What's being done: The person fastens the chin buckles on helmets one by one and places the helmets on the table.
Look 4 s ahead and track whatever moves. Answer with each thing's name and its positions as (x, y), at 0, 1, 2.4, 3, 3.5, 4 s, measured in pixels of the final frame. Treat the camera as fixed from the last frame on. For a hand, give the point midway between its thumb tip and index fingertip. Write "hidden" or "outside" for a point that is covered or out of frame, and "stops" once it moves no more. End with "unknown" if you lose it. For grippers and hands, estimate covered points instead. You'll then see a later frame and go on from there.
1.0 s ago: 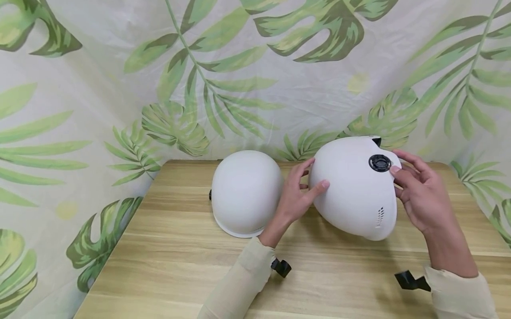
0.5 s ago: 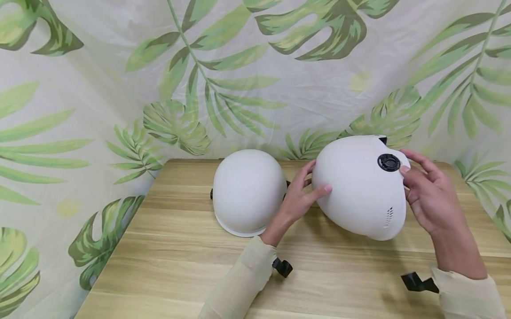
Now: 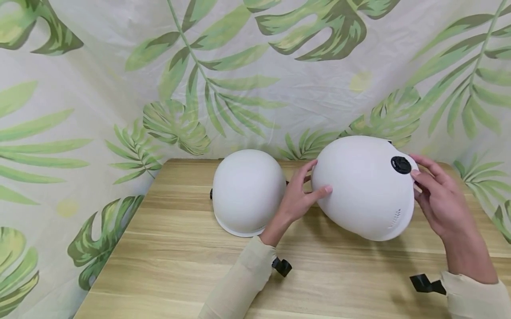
left hand: (314, 172) (314, 174) (316, 178) (317, 180) (319, 182) (320, 183)

